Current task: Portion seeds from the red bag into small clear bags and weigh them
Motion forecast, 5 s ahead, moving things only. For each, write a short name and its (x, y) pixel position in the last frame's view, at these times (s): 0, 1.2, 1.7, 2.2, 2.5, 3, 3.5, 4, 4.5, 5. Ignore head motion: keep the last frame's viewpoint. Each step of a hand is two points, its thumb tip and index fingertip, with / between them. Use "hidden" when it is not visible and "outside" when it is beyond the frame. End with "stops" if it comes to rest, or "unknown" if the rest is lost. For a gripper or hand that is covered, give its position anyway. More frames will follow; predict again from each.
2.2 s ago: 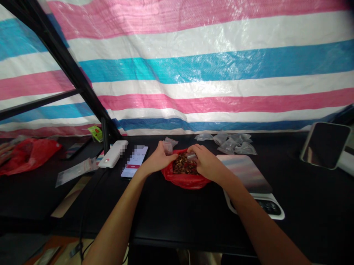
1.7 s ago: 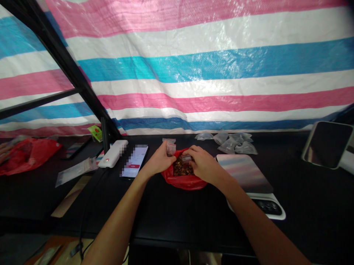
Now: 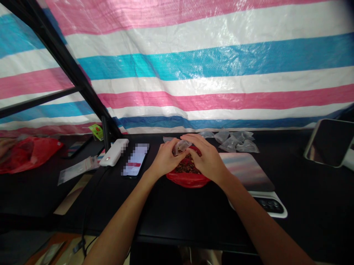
small clear zip bag: (177, 149) (173, 179) (164, 186) (165, 180) (165, 178) (173, 150) (181, 154) (173, 148) (177, 148) (180, 147)
small clear plastic scoop cup: (184, 145) (192, 168) (192, 171) (186, 166) (184, 165) (191, 146) (184, 151) (196, 137) (188, 163) (188, 163)
left hand: (189, 152)/(186, 147) (181, 176)/(177, 177) (174, 181)/(169, 184) (176, 176)/(172, 175) (175, 173)/(171, 174) (182, 153)/(181, 151) (189, 154)/(188, 149) (185, 145)/(179, 144) (184, 145)/(183, 143) (157, 130)/(178, 136)
right hand: (192, 148)/(180, 138) (194, 173)/(190, 168) (194, 177)/(193, 173) (190, 169)/(183, 164) (187, 169)/(180, 164) (195, 151)/(189, 144) (192, 152)/(177, 146) (197, 144)/(190, 131) (180, 164)/(177, 141) (186, 154)/(182, 139)

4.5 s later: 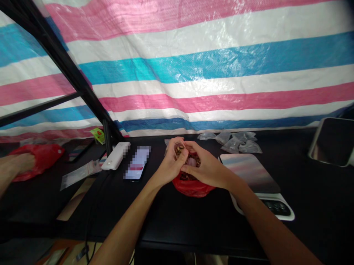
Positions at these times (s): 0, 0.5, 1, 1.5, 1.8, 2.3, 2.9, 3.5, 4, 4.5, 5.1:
small clear zip bag: (179, 150) (182, 149) (246, 163) (246, 171) (246, 171) (246, 171) (220, 159) (208, 162) (241, 166) (245, 167) (245, 167)
left hand: (186, 148)/(185, 145) (159, 133)/(179, 138) (180, 148)/(180, 140) (168, 144)/(172, 143) (165, 143)/(168, 142) (167, 144)/(171, 143) (169, 146)/(174, 145) (166, 144)/(170, 143) (167, 144)/(171, 144) (168, 146)/(172, 145) (169, 146)/(173, 146)
right hand: (182, 166)/(179, 143) (188, 156)/(183, 141) (251, 166)/(243, 156) (275, 165)/(267, 152) (287, 163)/(279, 154) (276, 165)/(271, 155) (219, 163)/(212, 154) (207, 165)/(198, 154) (250, 166)/(242, 148) (263, 161)/(254, 154) (244, 167)/(240, 153)

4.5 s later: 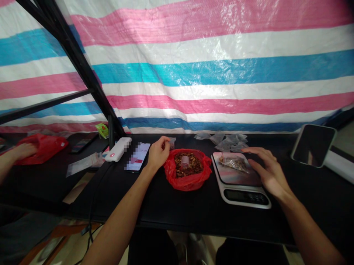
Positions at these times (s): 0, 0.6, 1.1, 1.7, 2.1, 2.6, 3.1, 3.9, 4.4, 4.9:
small clear zip bag: (233, 163) (233, 163) (230, 157) (198, 155) (224, 157) (234, 164) (234, 164) (234, 164) (183, 146) (169, 140)
left hand: (167, 142)/(170, 142) (168, 143)/(172, 143) (168, 143)/(172, 143) (168, 143)/(172, 142) (168, 143)/(172, 143) (169, 144)/(173, 145) (168, 143)/(171, 143) (167, 142)/(171, 143) (190, 158)/(186, 140) (175, 145)/(174, 145)
right hand: (249, 158)/(242, 153) (233, 163)/(230, 151) (225, 161)/(222, 148) (201, 157)/(192, 146) (228, 161)/(219, 149) (240, 159)/(234, 154) (214, 166)/(202, 164) (228, 165)/(221, 145) (184, 146)/(184, 134) (188, 163)/(180, 158)

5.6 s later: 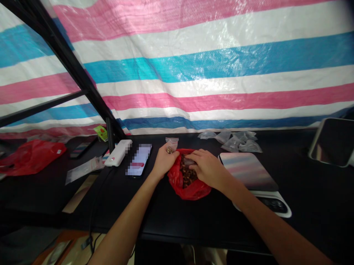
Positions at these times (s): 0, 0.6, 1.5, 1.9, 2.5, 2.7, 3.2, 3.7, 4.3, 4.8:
small clear zip bag: (171, 146) (170, 147) (181, 154) (178, 151) (173, 147) (174, 147) (182, 155) (174, 147) (183, 152) (236, 146)
small clear plastic scoop cup: (189, 161) (185, 168) (190, 146) (195, 156) (193, 159) (190, 155) (190, 147) (191, 155) (193, 159) (193, 159)
left hand: (179, 153)/(179, 150) (178, 148)/(177, 147) (190, 155)/(189, 151) (183, 157)/(182, 152) (183, 153)/(182, 149) (184, 152)/(182, 148) (189, 159)/(186, 157) (183, 149)/(178, 146) (190, 160)/(184, 146) (188, 156)/(183, 139)
right hand: (192, 165)/(185, 160) (189, 171)/(181, 167) (199, 150)/(190, 141) (198, 160)/(194, 155) (193, 161)/(190, 158) (195, 157)/(192, 153) (198, 150)/(190, 145) (194, 158)/(189, 150) (183, 162)/(185, 144) (232, 150)/(231, 141)

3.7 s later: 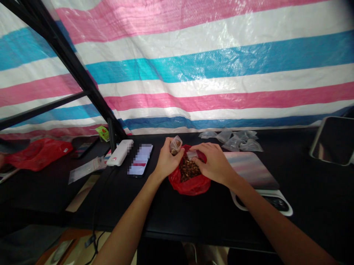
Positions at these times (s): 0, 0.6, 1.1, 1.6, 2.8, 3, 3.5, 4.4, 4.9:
small clear zip bag: (175, 146) (184, 151) (236, 144) (252, 166) (251, 164) (245, 159) (202, 163) (237, 157) (244, 166)
left hand: (184, 148)/(179, 146) (191, 159)/(185, 145) (189, 155)/(184, 138) (188, 156)/(190, 152) (179, 153)/(183, 154) (177, 151)/(182, 152) stops
right hand: (194, 157)/(190, 149) (184, 161)/(186, 143) (233, 149)/(231, 139) (271, 164)/(265, 150) (246, 167)/(245, 153) (239, 164)/(236, 151) (202, 169)/(197, 157) (231, 159)/(229, 147) (285, 155)/(282, 148)

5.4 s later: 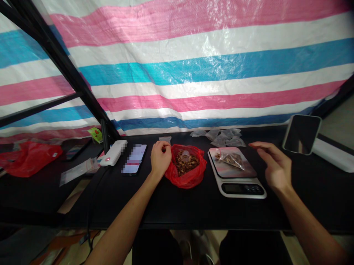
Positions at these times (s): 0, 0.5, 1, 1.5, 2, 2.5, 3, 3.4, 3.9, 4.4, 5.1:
small clear zip bag: (228, 159) (228, 159) (202, 150) (201, 154) (228, 158) (228, 158) (228, 158) (219, 144) (179, 143) (186, 148) (185, 155)
left hand: (166, 147)/(171, 148) (166, 147)/(170, 148) (166, 146)/(170, 148) (166, 146)/(171, 148) (170, 147)/(175, 149) (171, 149)/(176, 150) (173, 151)/(178, 150) (180, 153)/(183, 149) (178, 146)/(181, 142) (184, 149)/(186, 148) (184, 149)/(187, 149)
right hand: (258, 148)/(252, 145) (237, 157)/(232, 146) (202, 154)/(194, 139) (198, 157)/(192, 142) (236, 152)/(233, 137) (250, 148)/(249, 139) (240, 153)/(237, 144) (216, 149)/(215, 135) (185, 146)/(185, 137) (193, 145)/(193, 141) (187, 147)/(187, 145)

